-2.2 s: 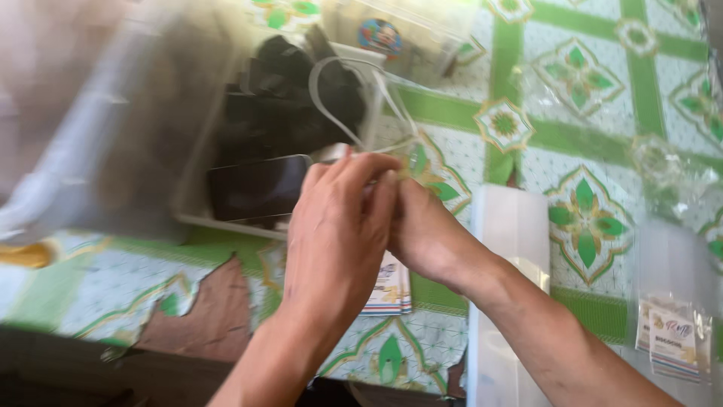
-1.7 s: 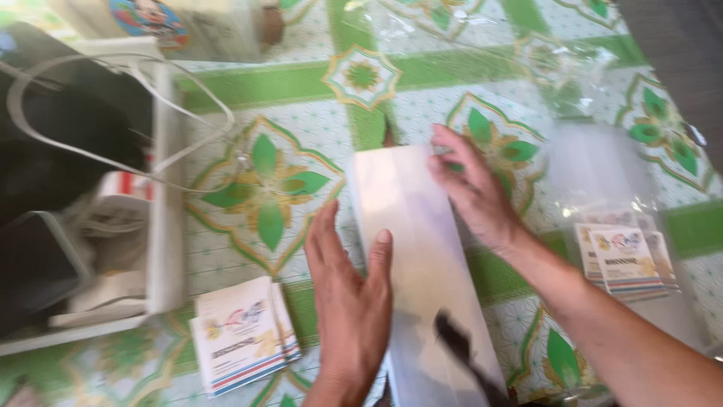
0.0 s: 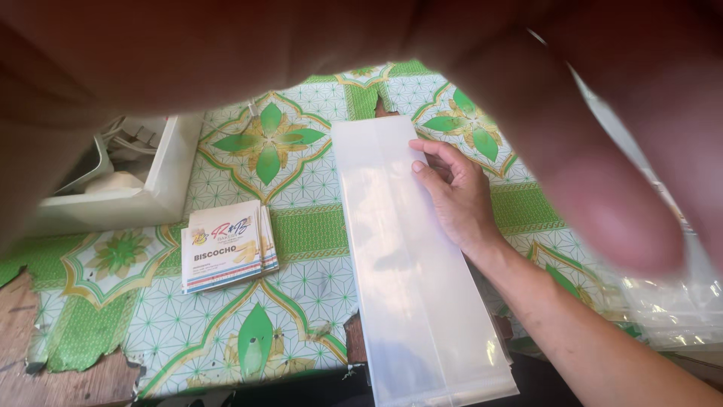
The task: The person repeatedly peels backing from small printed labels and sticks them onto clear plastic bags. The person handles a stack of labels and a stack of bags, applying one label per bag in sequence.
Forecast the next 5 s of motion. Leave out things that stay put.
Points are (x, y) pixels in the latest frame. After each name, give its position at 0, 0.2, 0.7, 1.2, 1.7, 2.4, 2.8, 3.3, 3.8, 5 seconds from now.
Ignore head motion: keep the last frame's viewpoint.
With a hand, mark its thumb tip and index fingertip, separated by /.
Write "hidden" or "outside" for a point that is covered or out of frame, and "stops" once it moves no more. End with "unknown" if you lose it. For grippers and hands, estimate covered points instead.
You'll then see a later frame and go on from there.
printed Biscocho label: (224, 244) (224, 244) (224, 244) (224, 244) (224, 244) (224, 244) (234, 235) (420, 188) (416, 187) (409, 168)
right hand: (413, 167)/(410, 145) (413, 168)/(410, 145) (412, 185)/(409, 164) (413, 188)/(411, 164) (418, 178)/(419, 151) (412, 183)/(411, 162) (411, 183)/(408, 162) (410, 180)/(403, 177) (417, 185)/(409, 179) (435, 162)/(440, 168)

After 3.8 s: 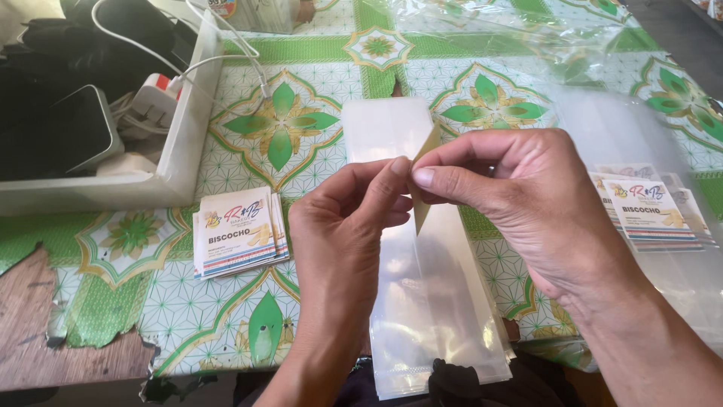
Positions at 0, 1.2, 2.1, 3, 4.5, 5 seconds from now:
printed Biscocho label: (425, 181) (422, 158) (420, 183) (412, 232) (662, 194) (601, 201)
clear plastic bag: (420, 246) (420, 246) (420, 246) (420, 246) (659, 215) (619, 217)
yellow label backing papers: hidden (435, 163) (519, 270) (487, 245) hidden (454, 221)
left hand: (400, 166)/(408, 165) (384, 142)/(397, 157) (393, 182)/(378, 195) (395, 234)/(365, 236) (284, 260)/(260, 221) (276, 259)/(255, 262)
right hand: (426, 178)/(417, 170) (447, 153)/(452, 160) (470, 174)/(469, 185) (446, 232)/(463, 237) (630, 177)/(632, 171) (388, 222)/(386, 218)

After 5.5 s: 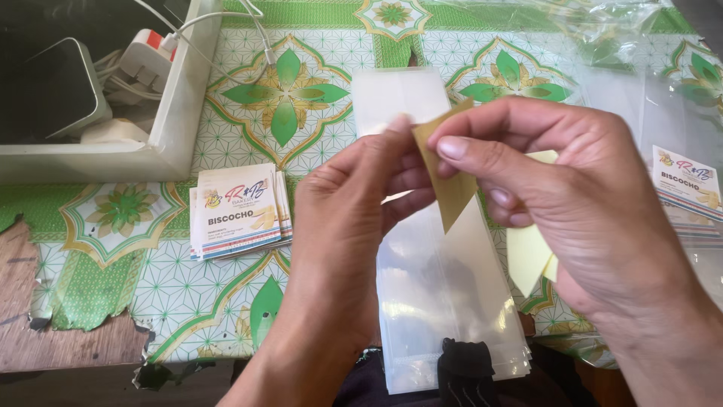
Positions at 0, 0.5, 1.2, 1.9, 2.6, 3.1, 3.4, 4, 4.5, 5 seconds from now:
printed Biscocho label: (445, 162) (451, 172) (458, 177) (434, 107) (445, 169) (438, 212) (437, 212) (497, 203) (658, 197) (658, 197)
printed Biscocho label: (238, 209) (238, 209) (238, 209) (238, 209) (238, 209) (238, 209) (238, 209) (238, 209) (240, 203) (404, 158)
clear plastic bag: (432, 226) (432, 226) (432, 226) (432, 226) (432, 226) (432, 226) (432, 226) (505, 218) (663, 212) (663, 212)
yellow label backing papers: (531, 237) (537, 240) (545, 239) (532, 188) (567, 234) (508, 211) (500, 211) (610, 246) (720, 263) (508, 211)
left hand: (397, 125)/(434, 141) (431, 142)/(435, 142) (445, 138)/(451, 148) (361, 94)/(385, 117) (410, 160)/(380, 169) (402, 206)/(385, 215) (402, 203)/(384, 208) (316, 227)/(290, 176) (250, 219)/(237, 209) (355, 137)/(388, 158)
right hand: (451, 145)/(438, 144) (459, 154)/(449, 150) (476, 152)/(466, 146) (538, 99)/(554, 120) (505, 174)/(499, 188) (460, 211)/(479, 228) (458, 213)/(482, 229) (548, 198)/(542, 194) (624, 176)/(621, 172) (433, 167)/(421, 161)

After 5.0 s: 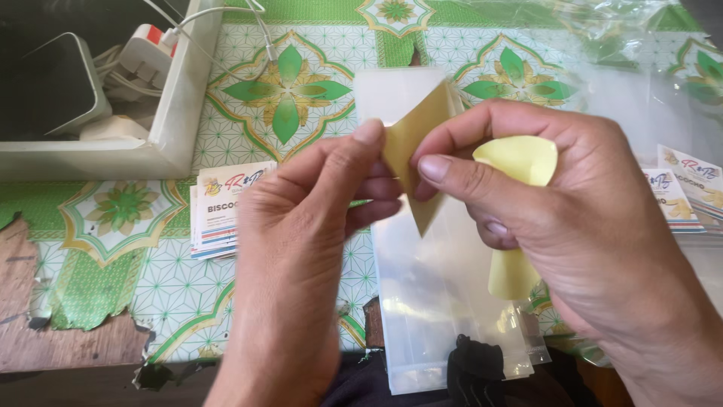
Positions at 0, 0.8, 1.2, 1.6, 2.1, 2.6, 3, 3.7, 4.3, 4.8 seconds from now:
printed Biscocho label: (416, 153) (467, 164) (476, 164) (479, 160) (498, 144) (459, 126) (482, 182) (448, 204) (445, 206) (452, 203)
clear plastic bag: (441, 224) (441, 224) (441, 224) (441, 224) (441, 224) (441, 224) (441, 224) (441, 224) (441, 224) (458, 219)
yellow label backing papers: (515, 209) (557, 199) (564, 197) (568, 196) (534, 201) (566, 217) (593, 245) (547, 251) (516, 208) (543, 241)
left hand: (361, 134)/(394, 156) (448, 141)/(456, 148) (461, 139)/(469, 150) (458, 129)/(477, 145) (462, 134)/(476, 156) (472, 150)/(447, 152) (438, 169)/(415, 185) (405, 200)/(391, 213) (405, 200)/(391, 209) (362, 195)/(337, 188)
right hand: (440, 165)/(427, 159) (471, 162)/(468, 146) (481, 157)/(476, 143) (499, 153)/(490, 146) (507, 128)/(520, 139) (530, 121)/(522, 159) (523, 185)/(519, 202) (470, 204)/(481, 228) (467, 210)/(482, 230) (486, 211)/(498, 217)

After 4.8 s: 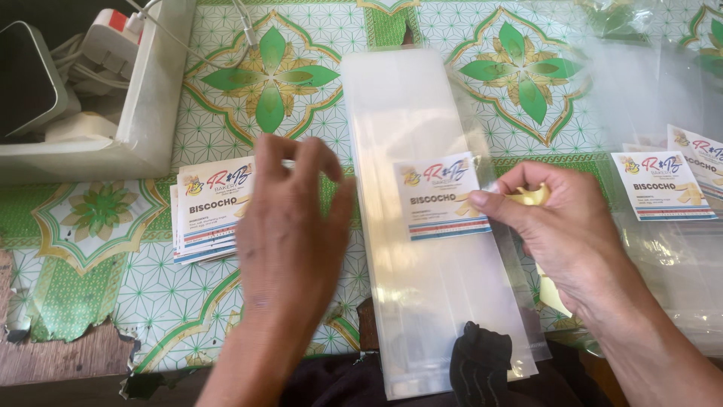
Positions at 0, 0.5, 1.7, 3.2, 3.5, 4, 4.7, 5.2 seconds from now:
printed Biscocho label: (442, 197) (671, 188) stops
printed Biscocho label: (218, 201) (223, 198) (448, 157) (441, 114) hidden (433, 173) (417, 211) (477, 184)
clear plastic bag: (446, 215) (675, 205) stops
clear plastic bag: hidden (422, 222) (422, 222) (422, 222) (422, 222) (422, 222) (422, 222) (485, 202)
yellow label backing papers: (539, 232) hidden (590, 203) (560, 169) (586, 185) (569, 232) (499, 196) (583, 238)
left hand: (347, 190)/(322, 183) (258, 229)/(243, 210) (439, 111)/(444, 129) (367, 99)/(400, 122) (394, 117)/(376, 134) (400, 164)/(380, 178) (394, 202)/(366, 209) (335, 198)/(313, 157)

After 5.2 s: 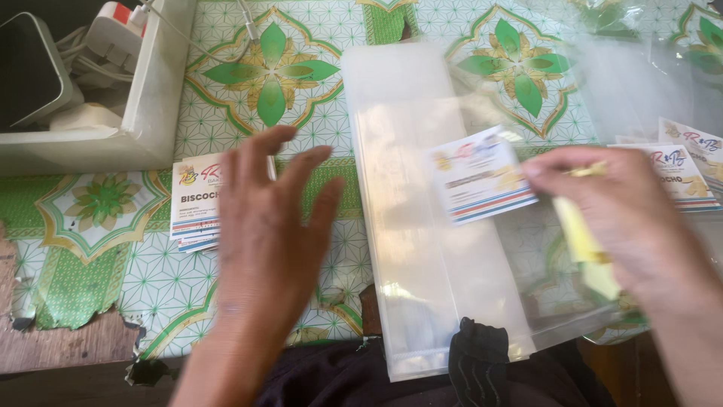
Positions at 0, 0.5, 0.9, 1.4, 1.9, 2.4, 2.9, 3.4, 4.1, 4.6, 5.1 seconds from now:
printed Biscocho label: (482, 174) (690, 157) stops
printed Biscocho label: (206, 196) (206, 196) (206, 196) (212, 194) (444, 131) (461, 148) (464, 158) (479, 157) (494, 125) (468, 118) (484, 157)
clear plastic bag: (488, 194) (679, 184) (679, 184) (679, 184) hidden hidden hidden hidden hidden hidden hidden
yellow label backing papers: (584, 232) (593, 225) (602, 219) (562, 224) (544, 208) (574, 208) (578, 200) (587, 197) (594, 186) (586, 180) (569, 232)
left hand: (341, 190)/(319, 150) (264, 214)/(263, 190) (265, 251)/(262, 188) (240, 219)/(233, 212) (386, 121)/(417, 128) (436, 138)/(445, 141) (449, 141)/(455, 146) (464, 144)/(470, 153) (480, 165)/(466, 155) (459, 168)/(447, 159) (398, 133)/(428, 149)
right hand: (540, 180)/(534, 178) (661, 163)/(662, 163) (531, 165)/(527, 164) (480, 184)/(478, 177) (449, 136)/(429, 136) (473, 147)/(469, 140) (477, 149)/(478, 138) (493, 148)/(491, 143) (492, 155)/(494, 149) (498, 172)/(497, 170) (550, 121)/(520, 135)

